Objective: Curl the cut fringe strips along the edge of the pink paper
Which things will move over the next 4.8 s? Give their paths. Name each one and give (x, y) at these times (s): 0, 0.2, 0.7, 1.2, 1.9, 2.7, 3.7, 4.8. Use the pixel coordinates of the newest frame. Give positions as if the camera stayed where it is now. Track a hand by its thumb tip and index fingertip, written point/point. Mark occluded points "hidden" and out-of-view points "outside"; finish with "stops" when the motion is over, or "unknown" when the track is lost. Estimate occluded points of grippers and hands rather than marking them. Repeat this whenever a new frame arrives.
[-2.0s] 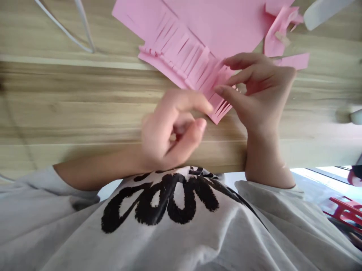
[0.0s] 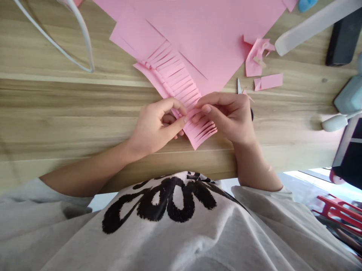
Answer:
right hand: (199, 108)/(195, 111) (197, 113)/(197, 110) (199, 109)/(201, 104) (200, 107)/(201, 103) (197, 115)/(196, 107) (197, 114)/(199, 108) (200, 112)/(202, 107) (199, 115)/(197, 111)

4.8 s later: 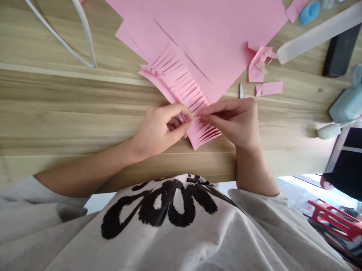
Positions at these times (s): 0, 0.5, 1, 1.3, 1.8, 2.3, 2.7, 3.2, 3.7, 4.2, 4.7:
fringed pink paper strip: (182, 93) (182, 93) (183, 95) (183, 94) (182, 95) (182, 96) (182, 96) (183, 98) (184, 103) (182, 103) (183, 89)
left hand: (191, 126)/(192, 123) (192, 127)/(194, 124) (191, 127)/(194, 124) (191, 127)/(194, 124) (190, 127)/(193, 125) (190, 128)/(194, 126) (190, 128)/(194, 127) (189, 131)/(195, 130) (187, 137)/(198, 132) (194, 138)/(197, 131) (191, 123)/(193, 115)
right hand: (203, 117)/(201, 114) (200, 122)/(200, 118) (200, 124)/(199, 121) (199, 123)/(199, 119) (197, 125)/(198, 122) (197, 125)/(197, 122) (197, 127)/(197, 123) (195, 129)/(197, 130) (189, 132)/(203, 134) (187, 132)/(210, 137) (229, 92)/(215, 112)

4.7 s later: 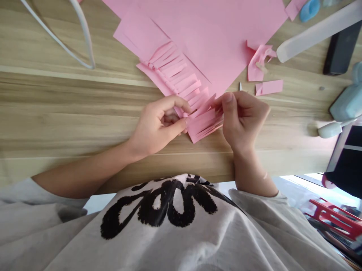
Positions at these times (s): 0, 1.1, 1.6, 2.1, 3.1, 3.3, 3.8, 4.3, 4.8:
right hand: (227, 92)/(214, 112) (207, 115)/(200, 117) (198, 123)/(200, 117) (200, 120)/(202, 115) (206, 111)/(204, 107) (204, 114)/(204, 108) (205, 113)/(206, 109) (202, 117)/(206, 113) (201, 119)/(206, 116)

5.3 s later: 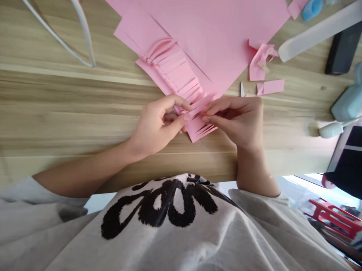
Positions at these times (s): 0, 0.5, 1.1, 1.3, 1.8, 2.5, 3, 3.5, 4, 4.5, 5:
right hand: (202, 119)/(206, 116) (202, 119)/(201, 112) (203, 113)/(206, 109) (201, 118)/(206, 114) (202, 117)/(206, 112) (206, 116)/(205, 108) (204, 116)/(206, 113) (206, 117)/(206, 114) (202, 119)/(205, 118) (197, 123)/(207, 122) (203, 119)/(207, 115)

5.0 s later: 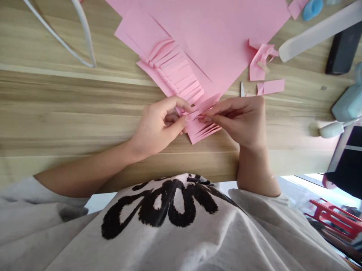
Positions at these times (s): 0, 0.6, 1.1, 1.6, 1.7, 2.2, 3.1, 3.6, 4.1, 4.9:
right hand: (204, 119)/(207, 115) (199, 122)/(204, 119) (206, 117)/(204, 113) (204, 121)/(204, 118) (204, 121)/(204, 118) (202, 121)/(203, 118) (199, 124)/(202, 123) (195, 128)/(204, 126) (196, 128)/(202, 124) (199, 125)/(198, 121)

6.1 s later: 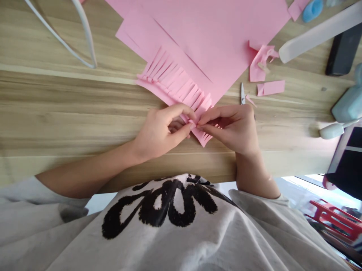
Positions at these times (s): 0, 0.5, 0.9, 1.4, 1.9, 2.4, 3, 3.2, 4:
left hand: (193, 128)/(196, 124) (192, 127)/(194, 123) (195, 131)/(196, 126) (195, 132)/(193, 128) (196, 137)/(194, 131) (194, 133)/(191, 128) (193, 125)/(194, 124) (192, 125)/(192, 123) (189, 123)/(196, 121)
right hand: (197, 128)/(197, 126) (198, 128)/(197, 126) (195, 130)/(197, 130) (194, 130)/(199, 132) (188, 134)/(202, 137) (187, 137)/(198, 137) (193, 128)/(192, 129) (197, 121)/(195, 123) (200, 116)/(202, 117)

